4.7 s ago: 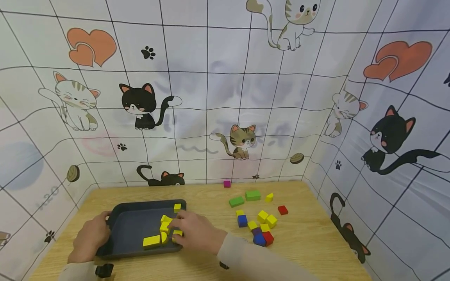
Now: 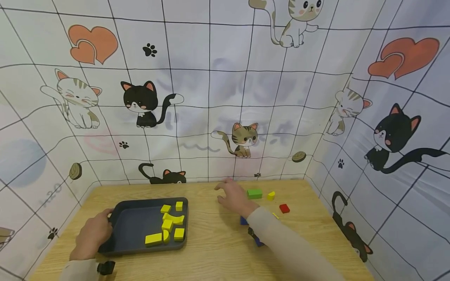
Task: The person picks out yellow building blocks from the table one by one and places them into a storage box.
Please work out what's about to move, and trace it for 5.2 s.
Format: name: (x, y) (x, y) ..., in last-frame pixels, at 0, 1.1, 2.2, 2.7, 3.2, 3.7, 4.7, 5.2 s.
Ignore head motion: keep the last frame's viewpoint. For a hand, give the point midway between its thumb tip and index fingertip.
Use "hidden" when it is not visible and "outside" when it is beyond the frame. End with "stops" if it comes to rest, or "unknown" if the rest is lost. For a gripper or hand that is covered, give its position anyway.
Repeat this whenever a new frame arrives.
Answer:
yellow half-round block: (271, 195) (271, 194) (267, 197) (256, 196) (225, 197) (193, 207) (154, 220) (156, 227)
right hand: (219, 194) (270, 196) (269, 200) (257, 199) (225, 201) (194, 209) (156, 222) (157, 223)

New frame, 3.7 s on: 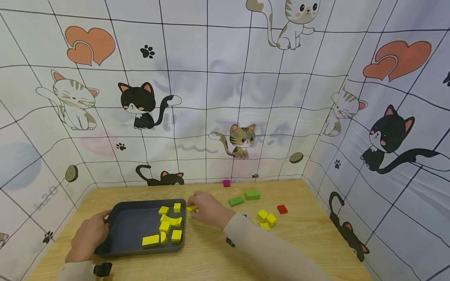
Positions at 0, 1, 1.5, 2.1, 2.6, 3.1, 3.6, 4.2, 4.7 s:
yellow half-round block: (191, 208) (152, 222) (154, 229) stops
yellow cube: (262, 215) (262, 215) (262, 215) (262, 215) (262, 215) (261, 214) (261, 214) (259, 213) (249, 205)
right hand: (192, 211) (154, 224) (155, 225) (180, 218) (219, 207) (255, 209) (260, 217) (258, 216) (247, 208)

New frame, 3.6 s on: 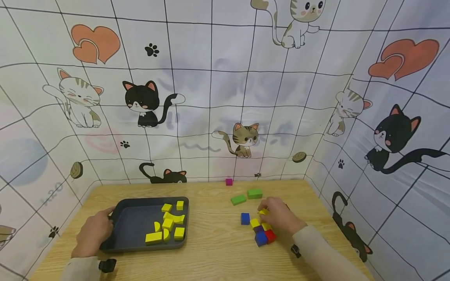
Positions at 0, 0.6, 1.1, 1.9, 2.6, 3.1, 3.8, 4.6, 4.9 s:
yellow cube: (263, 212) (262, 212) (251, 203) (206, 200) (167, 205) (157, 212) stops
right hand: (262, 216) (261, 215) (249, 207) (205, 202) (167, 209) (155, 214) (170, 213) (222, 208) (247, 209)

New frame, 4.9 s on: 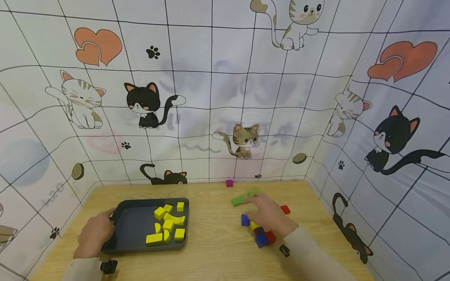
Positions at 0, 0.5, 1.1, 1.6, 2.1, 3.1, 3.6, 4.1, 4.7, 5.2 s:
yellow cube: (274, 220) (274, 220) (273, 219) (273, 219) (271, 218) (233, 211) (198, 212) (161, 218) (143, 230) (143, 232)
right hand: (247, 210) (269, 217) (271, 222) (271, 222) (270, 220) (232, 215) (195, 216) (161, 222) (143, 230) (152, 228)

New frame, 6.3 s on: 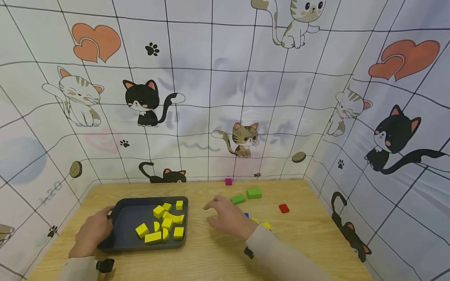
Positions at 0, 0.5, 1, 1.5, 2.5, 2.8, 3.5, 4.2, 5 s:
small yellow block: (255, 221) (254, 220) (253, 220) (253, 221) (252, 218) (248, 214) (219, 212) (181, 206) (181, 206)
right hand: (209, 215) (239, 212) (250, 221) (253, 224) (251, 221) (247, 218) (219, 215) (181, 208) (180, 210)

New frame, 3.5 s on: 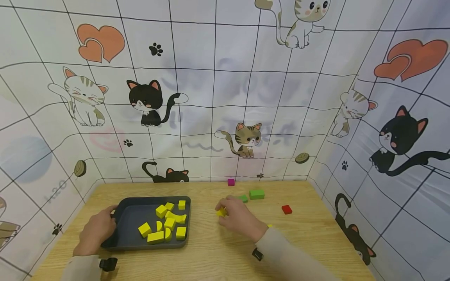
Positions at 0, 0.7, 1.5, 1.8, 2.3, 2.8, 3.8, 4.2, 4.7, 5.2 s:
small yellow block: (221, 212) (184, 205) stops
right hand: (221, 215) (184, 208) (183, 210) (184, 209) (199, 209) (231, 212) (267, 227) stops

